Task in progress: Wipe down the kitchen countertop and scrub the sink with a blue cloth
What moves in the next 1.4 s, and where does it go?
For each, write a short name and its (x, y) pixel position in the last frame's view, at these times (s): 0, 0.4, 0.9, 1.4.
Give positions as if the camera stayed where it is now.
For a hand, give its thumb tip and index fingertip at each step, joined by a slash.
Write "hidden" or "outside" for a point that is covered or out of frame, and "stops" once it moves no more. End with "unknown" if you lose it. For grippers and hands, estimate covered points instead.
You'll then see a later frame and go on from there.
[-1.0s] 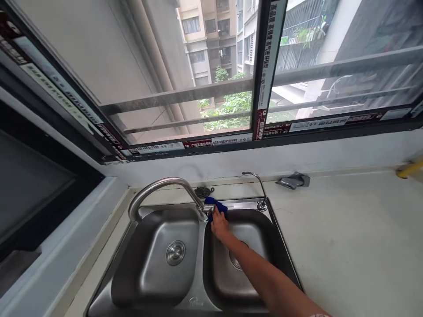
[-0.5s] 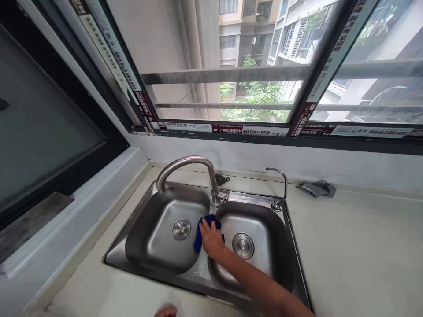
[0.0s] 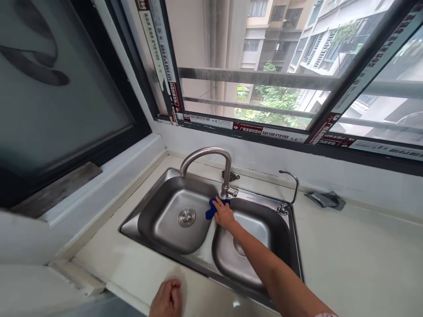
blue cloth: (215, 208) (200, 244) (209, 270) hidden
left hand: (171, 286)/(177, 286) (172, 284)/(178, 285) (172, 280)/(178, 278) (172, 280)/(178, 276)
right hand: (216, 215)/(212, 202) (207, 257)/(197, 239) (225, 284)/(215, 279) unknown

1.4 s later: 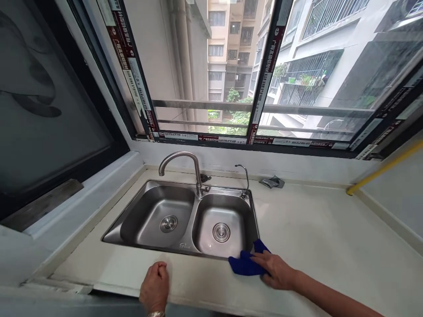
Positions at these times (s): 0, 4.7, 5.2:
blue cloth: hidden (268, 208) (278, 249)

